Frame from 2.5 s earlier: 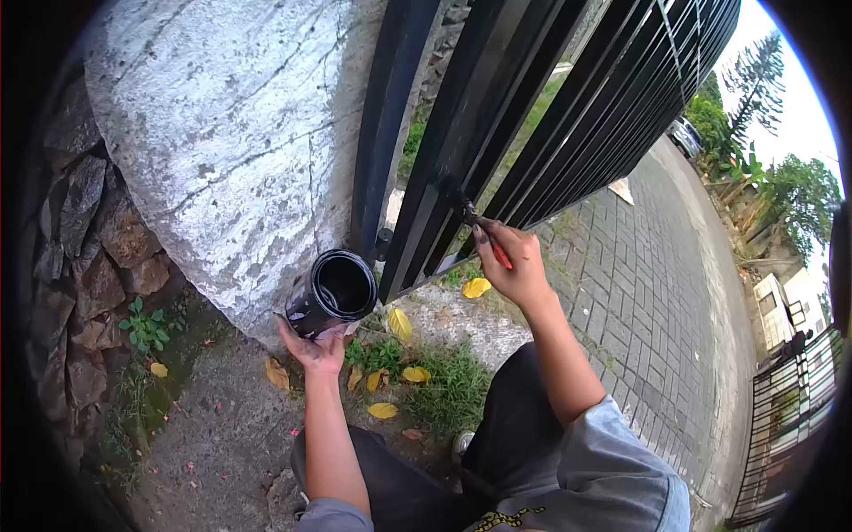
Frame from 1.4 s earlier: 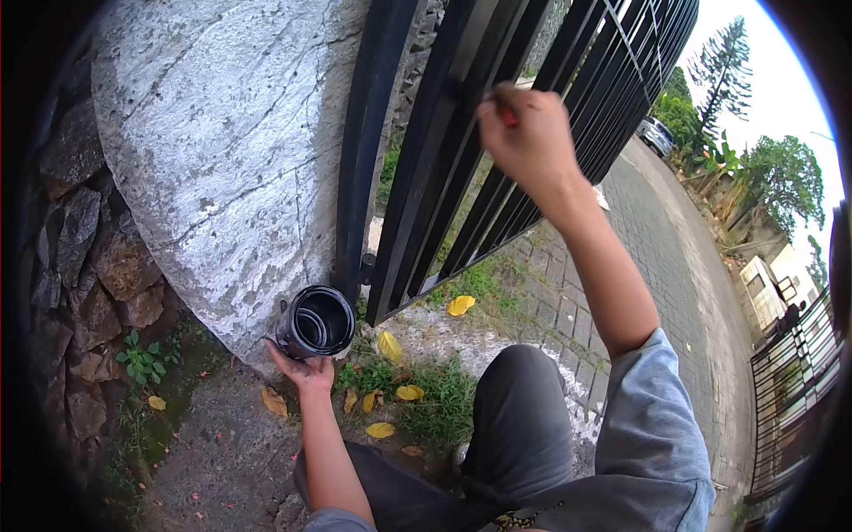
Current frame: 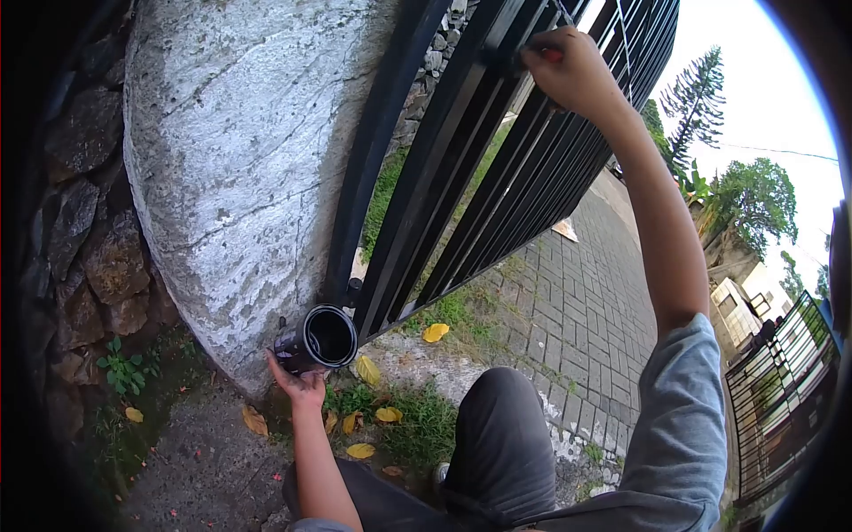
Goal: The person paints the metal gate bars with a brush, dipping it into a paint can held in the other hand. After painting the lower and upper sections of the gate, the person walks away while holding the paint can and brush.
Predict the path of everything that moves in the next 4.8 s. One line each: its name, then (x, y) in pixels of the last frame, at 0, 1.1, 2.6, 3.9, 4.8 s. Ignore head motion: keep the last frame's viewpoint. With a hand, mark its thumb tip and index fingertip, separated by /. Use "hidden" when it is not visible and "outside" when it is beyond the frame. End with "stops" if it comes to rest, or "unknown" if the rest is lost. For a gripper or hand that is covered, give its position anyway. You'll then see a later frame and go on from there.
paintbrush with red handle: (532, 56) (474, 153) (457, 181) (442, 242) (438, 244)
right hand: (528, 50)/(530, 43) (479, 161)/(479, 161) (457, 198)/(457, 194) (439, 245)/(439, 240) (441, 270)/(441, 261)

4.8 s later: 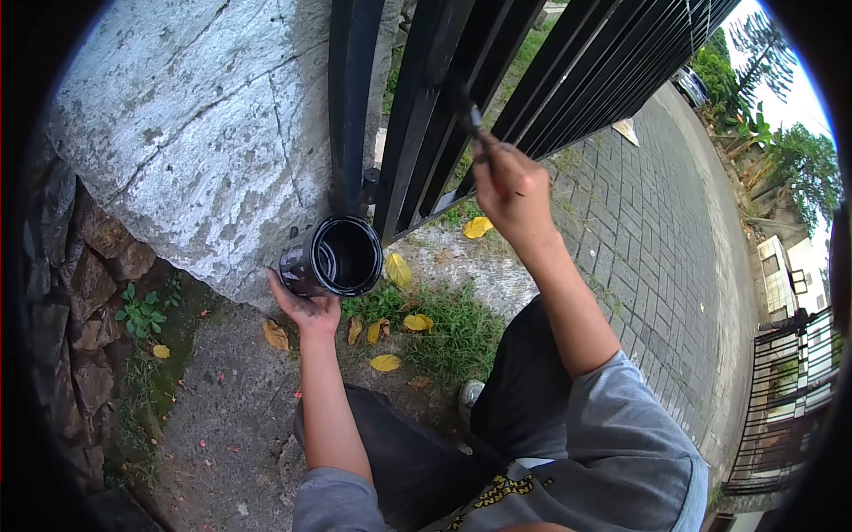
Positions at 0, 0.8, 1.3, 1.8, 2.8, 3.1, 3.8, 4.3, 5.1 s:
paintbrush with red handle: (474, 122) (494, 110) (468, 138) (442, 177) (463, 159) (450, 173) (452, 181) (450, 182) (430, 200)
right hand: (479, 161)/(479, 147) (494, 149)/(494, 131) (465, 165)/(468, 153) (445, 198)/(445, 180) (463, 178)/(469, 145) (447, 207)/(451, 170) (456, 221)/(455, 195) (446, 222)/(449, 194) (429, 225)/(432, 197)

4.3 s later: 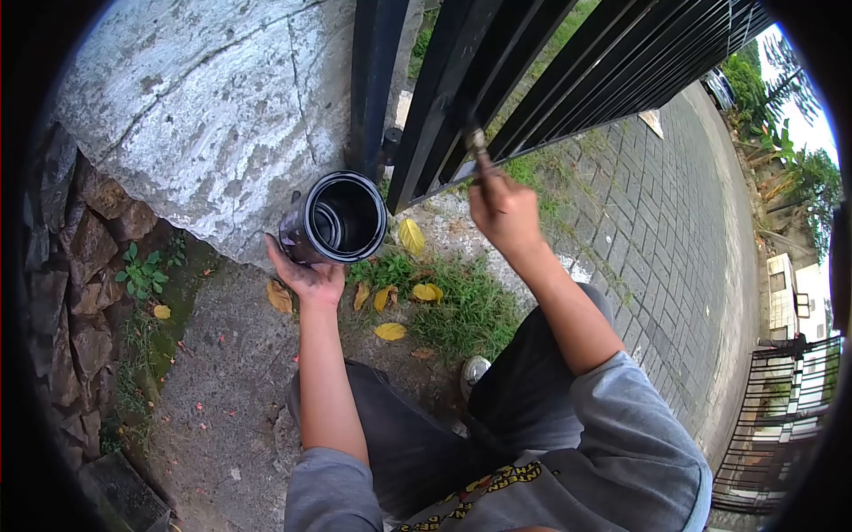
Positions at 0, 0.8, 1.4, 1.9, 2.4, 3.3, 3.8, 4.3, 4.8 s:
open can of black paint: (334, 221) (334, 224) (333, 221) (336, 217) (332, 214) (338, 213) (350, 210) (346, 213) (341, 217)
paintbrush with red handle: (479, 149) (454, 166) (447, 174) (445, 190) (435, 194) (454, 185) (472, 181) (548, 99) (536, 113)
left hand: (263, 236)/(297, 209) (259, 239)/(292, 213) (257, 240)/(291, 212) (260, 235)/(293, 210) (260, 236)/(291, 209) (266, 232)/(300, 208) (279, 225)/(311, 202) stops
right hand: (471, 191)/(476, 161) (452, 192)/(456, 163) (443, 197)/(447, 161) (447, 212)/(450, 181) (435, 215)/(434, 185) (462, 210)/(462, 183) (484, 199)/(480, 177) (544, 148)/(542, 137) (552, 148)/(548, 129)

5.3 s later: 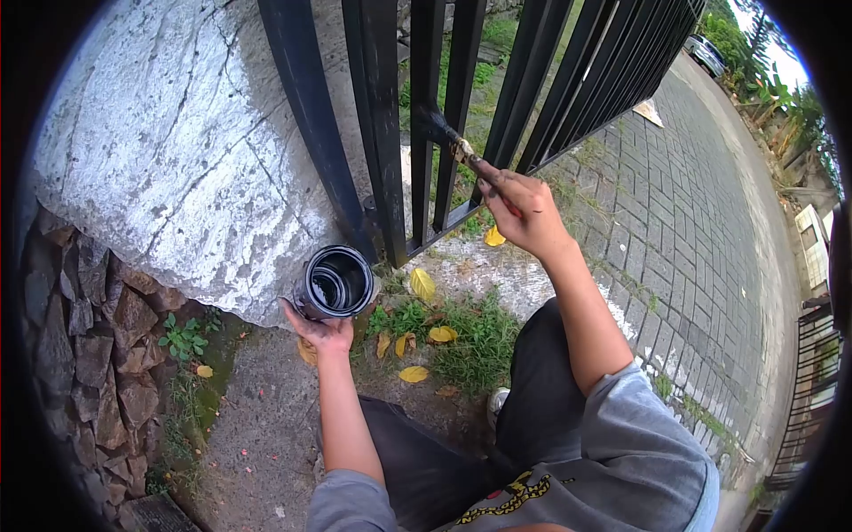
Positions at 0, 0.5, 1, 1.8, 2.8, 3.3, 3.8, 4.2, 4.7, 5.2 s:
open can of black paint: (334, 283) (329, 281) (346, 309) (355, 350) (354, 351) (338, 354) (343, 353) (336, 346) (325, 347) (322, 348)
paintbrush with red handle: (467, 156) (472, 140) (488, 83) outside outside (532, 6) (483, 99) (489, 97) (465, 185) (469, 197)
left hand: (281, 299)/(306, 278) (280, 301)/(304, 279) (296, 320)/(325, 293) (308, 355)/(340, 325) (313, 356)/(347, 327) (309, 367)/(335, 340) (323, 360)/(343, 336) (318, 349)/(340, 325) (309, 351)/(330, 329) (309, 352)/(324, 327)
right hand: (490, 187)/(482, 169) (492, 178)/(483, 164) (518, 124)/(506, 107) (565, 2)/outside outside (562, 31)/(548, 8) (504, 114)/(493, 99) (516, 116)/(510, 96) (489, 202)/(480, 189) (490, 218)/(482, 205)

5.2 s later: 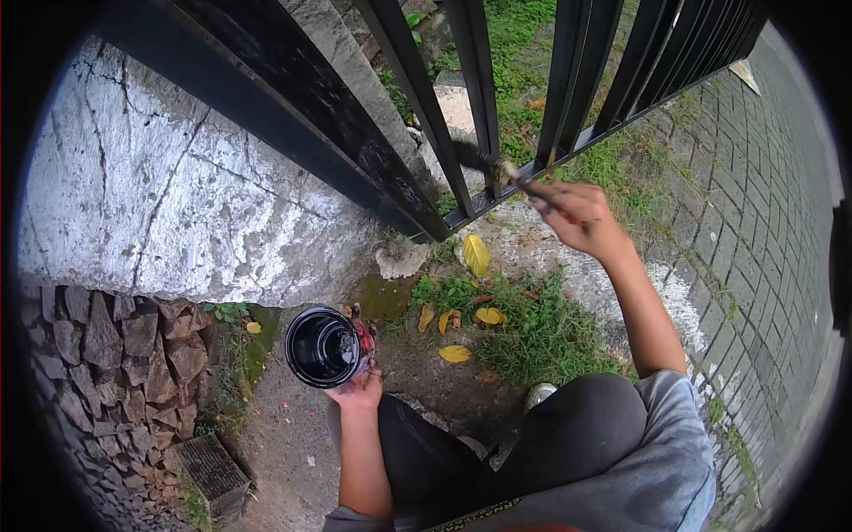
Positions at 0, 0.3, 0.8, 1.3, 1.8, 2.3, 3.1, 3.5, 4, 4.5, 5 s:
open can of black paint: (329, 347) (322, 346) (322, 350) (324, 349) (322, 349) (319, 350) (319, 350) (320, 353) (322, 348) (318, 330) (316, 335)
paintbrush with red handle: (511, 176) (500, 170) (498, 234) (504, 214) (494, 208) (498, 217) (489, 206) (498, 213) (478, 245) (456, 200) (471, 193)
left hand: (312, 353)/(335, 322) (309, 357)/(332, 326) (311, 357)/(335, 325) (316, 357)/(337, 324) (318, 355)/(337, 323) (309, 359)/(332, 325) (315, 355)/(335, 322) (319, 351)/(338, 322) (319, 349)/(340, 316) (301, 359)/(325, 320) (295, 363)/(323, 321)
right hand: (541, 208)/(530, 189) (526, 205)/(515, 181) (518, 258)/(511, 250) (511, 222)/(508, 216) (494, 209)/(502, 215) (507, 230)/(509, 223) (490, 227)/(499, 220) (509, 226)/(511, 218) (483, 264)/(489, 258) (497, 234)/(478, 205) (495, 219)/(487, 199)

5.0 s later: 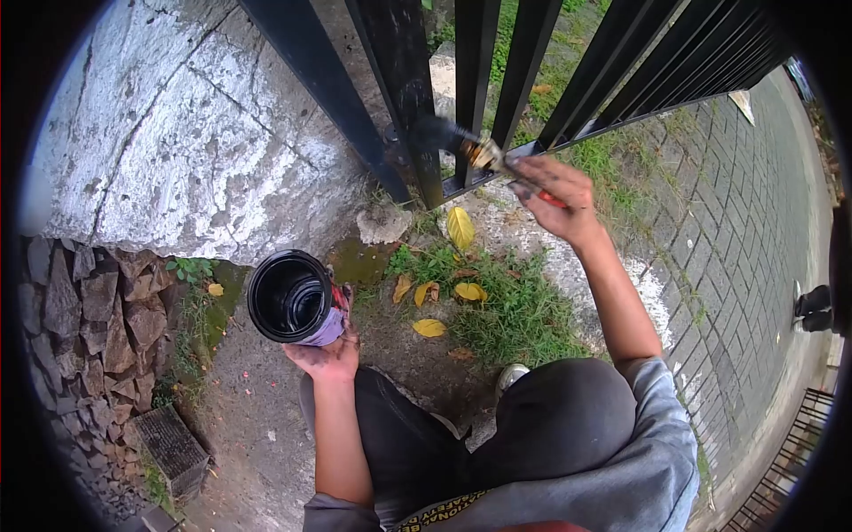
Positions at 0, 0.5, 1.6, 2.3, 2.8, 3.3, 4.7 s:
open can of black paint: (297, 299) (312, 291) (313, 291) (333, 294) (339, 304) (334, 273) (315, 289)
paintbrush with red handle: (494, 160) (490, 167) (496, 128) hidden hidden hidden (338, 300)
left hand: (273, 331)/(306, 283) (282, 321)/(319, 280) (283, 321)/(315, 279) (286, 317)/(320, 286) (288, 328)/(325, 295) (281, 303)/(317, 268) (253, 311)/(275, 281)
right hand: (514, 190)/(512, 167) (511, 194)/(507, 166) (542, 157)/(540, 133) outside unknown

